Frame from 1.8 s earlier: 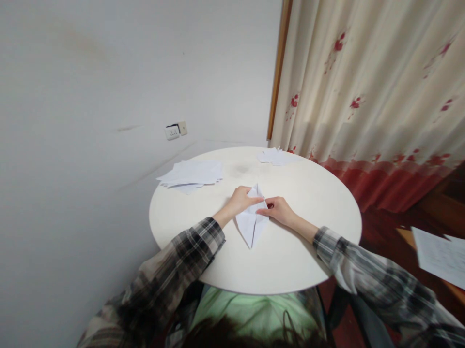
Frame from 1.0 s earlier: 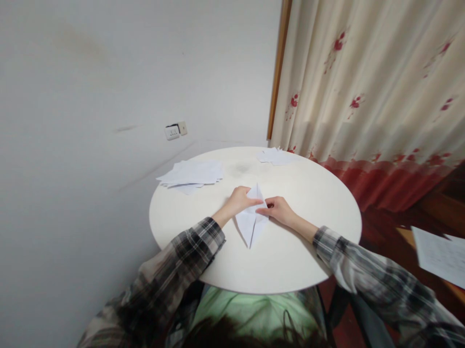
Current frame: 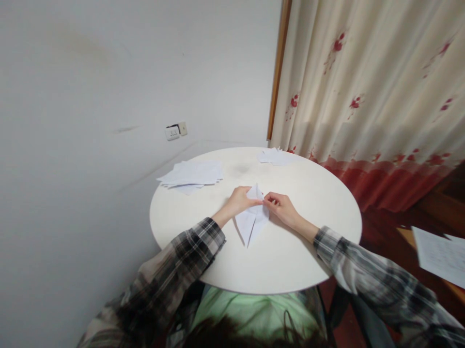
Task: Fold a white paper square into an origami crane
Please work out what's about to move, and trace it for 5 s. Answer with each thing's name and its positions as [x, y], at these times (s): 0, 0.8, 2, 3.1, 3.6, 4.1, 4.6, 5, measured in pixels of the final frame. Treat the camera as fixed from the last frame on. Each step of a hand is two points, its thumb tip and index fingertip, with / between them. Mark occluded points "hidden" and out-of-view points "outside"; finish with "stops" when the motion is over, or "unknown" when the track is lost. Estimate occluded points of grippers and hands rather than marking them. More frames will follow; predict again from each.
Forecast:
folded white origami paper: [251, 216] [254, 219] [251, 214] [253, 200] stops
left hand: [263, 203]/[261, 197] [265, 206]/[266, 198] [261, 201]/[262, 192] [260, 215]/[264, 211] [264, 214]/[264, 213] [261, 216]/[263, 216] [262, 215]/[268, 213] [262, 215]/[267, 214]
right hand: [264, 202]/[263, 206] [265, 197]/[265, 201] [261, 208]/[265, 211] [266, 204]/[268, 208] [267, 207]/[270, 210] [268, 210]/[271, 208] [270, 205]/[269, 207] [271, 210]/[270, 210]

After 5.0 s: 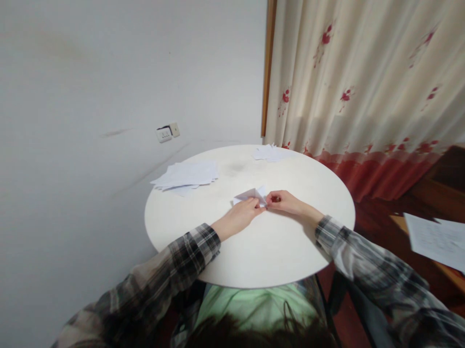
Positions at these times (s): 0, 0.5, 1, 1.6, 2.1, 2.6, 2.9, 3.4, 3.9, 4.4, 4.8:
folded white origami paper: [251, 198] [252, 199] [252, 197] [256, 195] [262, 194] [261, 196] [258, 196] [258, 200] [260, 199] [258, 202] [259, 197]
left hand: [260, 212]/[266, 211] [256, 213]/[264, 210] [254, 214]/[265, 209] [254, 219]/[260, 214] [252, 220]/[264, 217] [260, 222]/[272, 219] [259, 222]/[272, 220] [258, 223]/[272, 225] [251, 200]/[249, 187] [257, 202]/[251, 198] [256, 203]/[251, 189]
right hand: [269, 206]/[269, 207] [269, 204]/[270, 206] [266, 200]/[270, 204] [270, 198]/[272, 199] [276, 194]/[278, 195] [271, 192]/[276, 199] [268, 196]/[266, 199] [267, 200]/[259, 196] [267, 203]/[260, 198] [262, 206]/[257, 200] [265, 198]/[259, 191]

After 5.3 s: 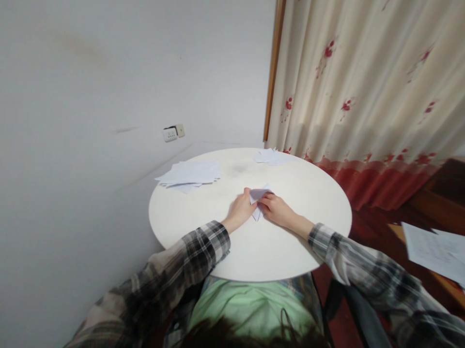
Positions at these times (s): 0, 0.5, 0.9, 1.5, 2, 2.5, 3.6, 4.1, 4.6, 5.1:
left hand: [255, 202]/[252, 193] [255, 203]/[252, 190] [254, 202]/[252, 191] [255, 201]/[253, 191] [256, 199]/[254, 191] [257, 205]/[258, 200] [259, 218]/[269, 218] [257, 222]/[261, 224] stops
right hand: [262, 205]/[257, 207] [262, 207]/[259, 208] [261, 214]/[260, 216] [256, 211]/[262, 216] [259, 211]/[261, 212] [263, 207]/[266, 210] [264, 207]/[266, 210] [260, 211]/[263, 213] stops

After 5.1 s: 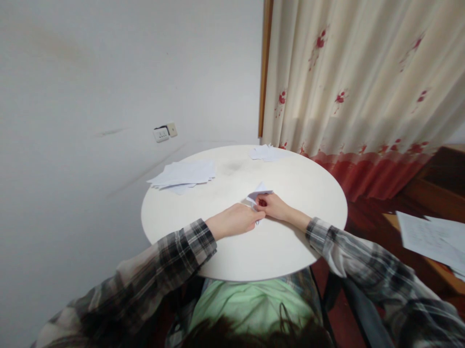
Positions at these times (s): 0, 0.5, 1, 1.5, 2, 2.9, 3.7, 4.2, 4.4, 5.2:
left hand: [255, 221]/[257, 222] [256, 223]/[258, 225] [250, 213]/[259, 209] [255, 220]/[263, 210] [256, 220]/[263, 211] [255, 220]/[263, 212] [251, 201]/[248, 202] [252, 197]/[251, 203] [253, 195]/[253, 201] [264, 198]/[259, 189]
right hand: [256, 207]/[259, 210] [256, 207]/[259, 209] [260, 204]/[263, 207] [260, 203]/[262, 200] [262, 201]/[265, 205] [260, 203]/[265, 205] [251, 211]/[259, 212] stops

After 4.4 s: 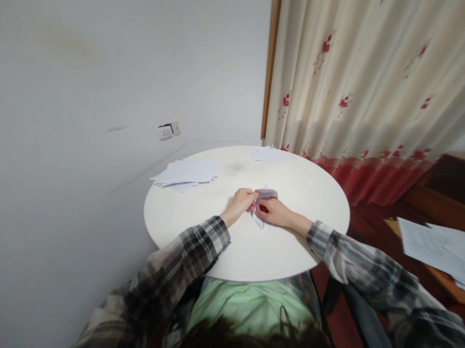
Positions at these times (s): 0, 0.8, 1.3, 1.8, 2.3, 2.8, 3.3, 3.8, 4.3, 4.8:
left hand: [256, 196]/[256, 201] [266, 199]/[262, 190] [266, 201]/[270, 197] [266, 202]/[268, 196] [264, 204]/[267, 196] stops
right hand: [257, 211]/[259, 214] [259, 207]/[262, 214] [262, 203]/[261, 211] [260, 207]/[259, 207] [258, 206]/[258, 204] [260, 203]/[262, 207] [260, 204]/[261, 209] [261, 204]/[259, 209] [261, 205]/[259, 208] [261, 205]/[257, 205]

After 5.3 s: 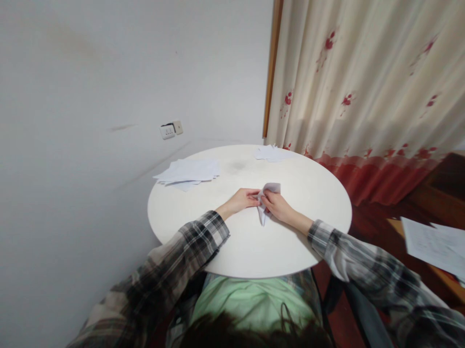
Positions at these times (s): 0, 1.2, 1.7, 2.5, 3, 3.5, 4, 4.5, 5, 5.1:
left hand: [263, 206]/[265, 195] [260, 202]/[262, 193] [259, 201]/[262, 194] [262, 219]/[270, 211] [262, 219]/[271, 213] [261, 219]/[271, 213] [260, 216]/[265, 203] stops

